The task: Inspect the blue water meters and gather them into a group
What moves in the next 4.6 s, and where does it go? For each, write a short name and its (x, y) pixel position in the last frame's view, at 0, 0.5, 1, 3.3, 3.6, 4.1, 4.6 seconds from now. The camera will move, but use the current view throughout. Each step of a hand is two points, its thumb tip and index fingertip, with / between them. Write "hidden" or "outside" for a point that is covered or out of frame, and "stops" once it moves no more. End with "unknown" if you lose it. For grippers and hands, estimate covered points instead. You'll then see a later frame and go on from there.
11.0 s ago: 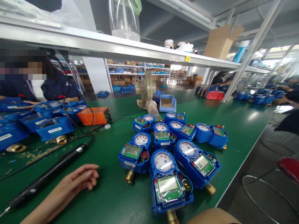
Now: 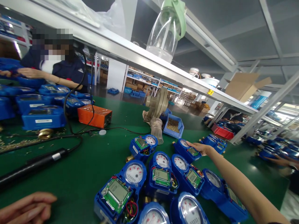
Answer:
blue water meter: (187, 151) (190, 150) (167, 131) hidden hidden hidden hidden
blue water meter: (223, 195) (223, 195) (223, 195) (196, 161) (181, 151) (177, 149) (177, 149)
right hand: (187, 142)/(186, 149) (190, 141)/(188, 148) (163, 112)/(152, 121) (201, 170)/(206, 157) (187, 159)/(190, 145) (204, 158)/(201, 150) (215, 186)/(205, 166)

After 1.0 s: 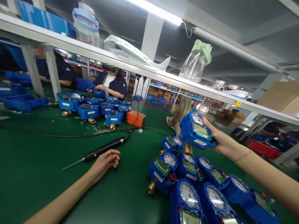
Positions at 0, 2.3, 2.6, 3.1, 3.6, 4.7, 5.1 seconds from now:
blue water meter: (197, 131) hidden hidden hidden hidden (91, 203) (94, 201)
blue water meter: (250, 198) (221, 165) (206, 154) (202, 152) stops
right hand: (195, 119)/(186, 125) (227, 174)/(232, 165) (211, 162)/(215, 152) (230, 164)/(227, 158) (233, 170)/(227, 160) (120, 167)/(112, 164) (120, 167)/(112, 163)

